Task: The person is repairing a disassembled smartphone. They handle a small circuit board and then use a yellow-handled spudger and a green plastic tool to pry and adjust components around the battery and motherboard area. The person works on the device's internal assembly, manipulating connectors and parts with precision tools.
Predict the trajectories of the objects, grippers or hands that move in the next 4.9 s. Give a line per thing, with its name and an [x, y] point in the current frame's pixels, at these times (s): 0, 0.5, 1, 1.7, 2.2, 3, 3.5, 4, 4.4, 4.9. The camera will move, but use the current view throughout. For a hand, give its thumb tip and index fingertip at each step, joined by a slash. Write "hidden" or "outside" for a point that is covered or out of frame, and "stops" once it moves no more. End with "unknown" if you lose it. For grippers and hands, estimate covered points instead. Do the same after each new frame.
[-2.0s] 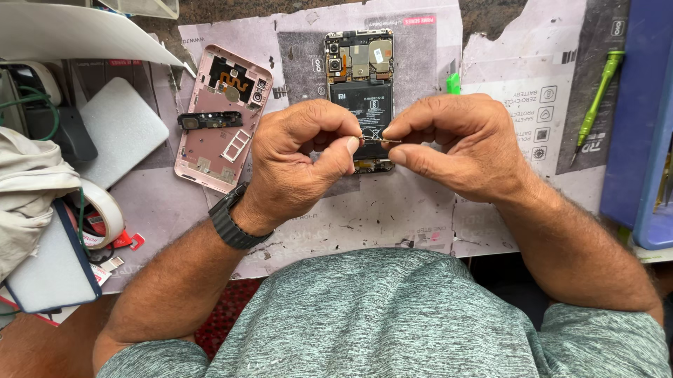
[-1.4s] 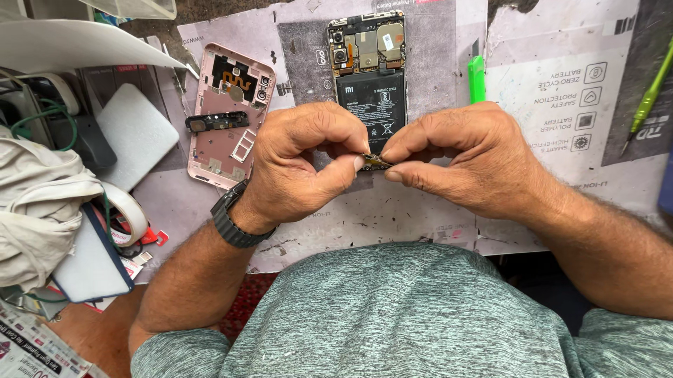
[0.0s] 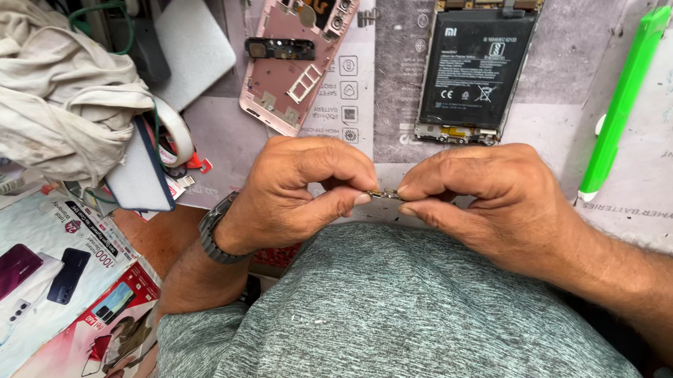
small circuit board: [385, 194] [377, 192] [400, 179] [381, 193] [377, 192] [380, 175] [415, 153] [420, 141] stops
left hand: [365, 198]/[368, 187] [358, 192]/[362, 180] [394, 186]/[410, 142] [364, 198]/[347, 181] [358, 196]/[355, 193] [370, 190]/[369, 171] [395, 178]/[397, 145] [397, 166]/[404, 131] stops
right hand: [411, 215]/[407, 196] [402, 215]/[400, 198] [398, 205]/[409, 193] [400, 179]/[393, 174] [396, 193]/[392, 185] [408, 192]/[401, 163] [455, 157]/[450, 123] [462, 147]/[451, 118] [462, 144]/[452, 120] [461, 146]/[450, 124]

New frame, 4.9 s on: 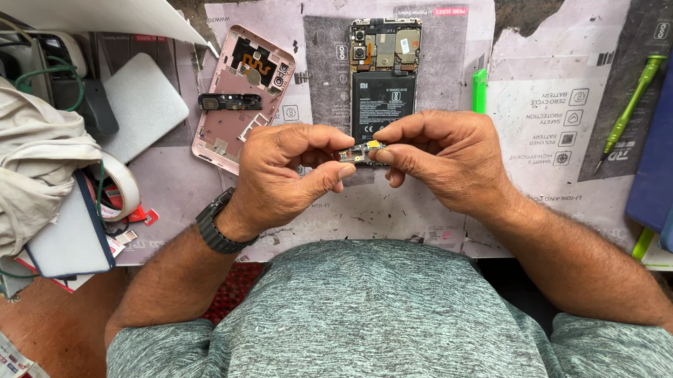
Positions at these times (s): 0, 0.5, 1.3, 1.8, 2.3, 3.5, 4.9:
small circuit board: [361, 151] [359, 154] [359, 157] [358, 159] [371, 155] [378, 144] [379, 147]
left hand: [345, 168]/[348, 144] [345, 168]/[349, 144] [344, 170]/[348, 146] [343, 168]/[349, 150] [358, 165]/[359, 153] [366, 166]/[362, 150] [371, 167]/[363, 158]
right hand: [391, 151]/[381, 137] [391, 150]/[382, 137] [392, 154]/[383, 142] [389, 159]/[382, 145] [397, 150]/[393, 140] [401, 147]/[393, 122] [397, 152]/[395, 121]

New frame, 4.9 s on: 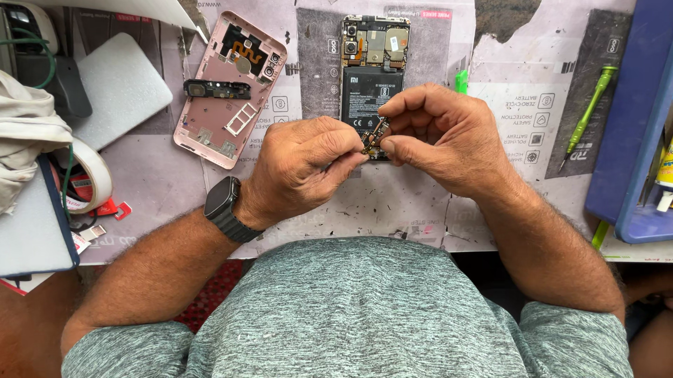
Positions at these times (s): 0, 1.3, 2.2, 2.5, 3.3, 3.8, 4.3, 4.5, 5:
small circuit board: [375, 135] [372, 139] [234, 118] stops
opened smartphone with black battery: [373, 86] [373, 86] [373, 86] [373, 86] [373, 86] [379, 90] [373, 101] [373, 101] [363, 102]
left hand: [364, 157]/[357, 148] [361, 165]/[359, 134] [214, 130]/[202, 112] [227, 137]/[214, 101] [336, 169]/[306, 92] [370, 158]/[345, 91] [371, 141]/[362, 114] [369, 134]/[353, 111] [346, 137]/[365, 96]
right hand: [388, 144]/[386, 113] [386, 146]/[389, 128] [389, 150]/[392, 124] [390, 142]/[392, 119] [429, 112]/[443, 96] [389, 146]/[400, 116] [384, 152]/[392, 125] [383, 151]/[393, 124] [413, 125]/[429, 113]

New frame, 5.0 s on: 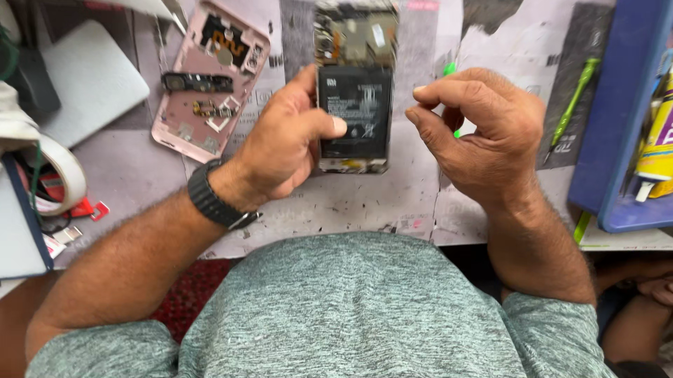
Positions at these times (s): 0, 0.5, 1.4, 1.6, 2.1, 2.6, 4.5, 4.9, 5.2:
opened smartphone with black battery: [355, 88] [347, 93] [345, 90] [349, 86] [348, 89] [348, 89] [341, 97] [343, 97] [355, 96]
yellow-handled metal spudger: hidden hidden hidden hidden hidden hidden hidden outside [610, 32]
left hand: [339, 122]/[357, 81] [330, 121]/[366, 73] [351, 95]/[380, 74] [364, 101]/[385, 78] [365, 107]/[382, 77] [366, 110]/[382, 80] [359, 118]/[376, 85] [362, 116]/[380, 81] [366, 114]/[386, 84]
right hand: [407, 109]/[422, 95] [454, 112]/[486, 80] [482, 99]/[510, 80] [446, 98]/[466, 83] [440, 110]/[471, 78] [442, 104]/[459, 77] outside outside outside

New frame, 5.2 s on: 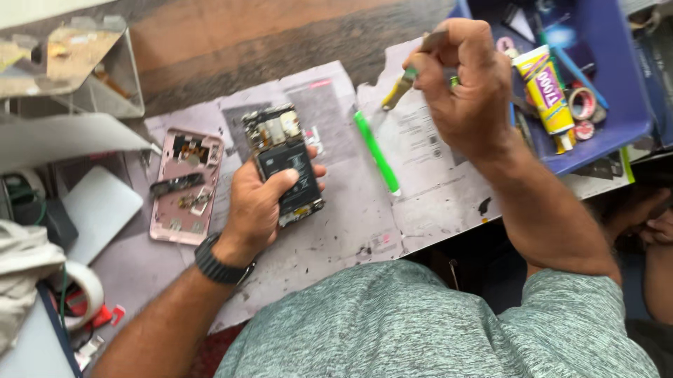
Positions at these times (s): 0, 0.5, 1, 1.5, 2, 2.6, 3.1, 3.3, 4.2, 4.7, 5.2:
opened smartphone with black battery: [284, 164] [274, 163] [273, 161] [274, 162] [276, 162] [277, 164] [278, 163] [277, 162] [273, 164] [270, 162] [269, 160]
yellow-handled metal spudger: [410, 76] [399, 93] [422, 76] [396, 151] [378, 212] [346, 227] [326, 257] [322, 262] [383, 195] [372, 208] [350, 219]
left hand: [293, 174]/[302, 148] [274, 166]/[293, 144] [241, 154]/[291, 139] [241, 154]/[294, 142] [251, 151]/[291, 145] [255, 156]/[291, 145] [255, 155]/[288, 148] [253, 156]/[289, 146] [260, 162]/[289, 144] [265, 166]/[287, 145] [265, 167]/[286, 143]
right hand: [419, 49]/[437, 39] [419, 70]/[437, 47] [406, 106]/[380, 119] [341, 182]/[340, 169] [317, 207]/[324, 196] [297, 226]/[295, 218] [291, 239]/[287, 232] [294, 240]/[288, 236] [327, 186]/[330, 179] [324, 183]/[328, 176] [314, 179]/[317, 178]

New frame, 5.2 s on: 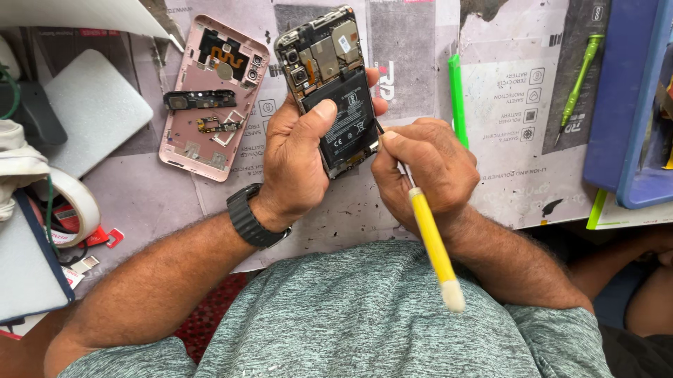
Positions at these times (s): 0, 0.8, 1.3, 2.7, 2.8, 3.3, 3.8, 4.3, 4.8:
opened smartphone with black battery: [330, 94] [338, 100] [361, 123] [372, 137] [372, 139] [367, 122] [370, 120] [351, 107] [349, 110]
yellow-handled metal spudger: [417, 200] [492, 139] [474, 160] [485, 93] [485, 91] [507, 159] [480, 165] [487, 166] [486, 165]
left hand: [325, 104]/[357, 77] [329, 108]/[363, 74] [355, 142]/[378, 111] [363, 154]/[393, 126] [362, 155]/[394, 125] [356, 119]/[392, 99] [351, 101]/[398, 95] [336, 96]/[376, 73] [334, 102]/[372, 74]
right hand: [381, 135]/[390, 138] [412, 126]/[423, 120] [390, 145]/[399, 131] [402, 118]/[405, 105] [402, 117]/[406, 105] [419, 154]/[431, 137] [414, 148]/[420, 136] [419, 135]/[431, 126] [418, 134]/[427, 124]

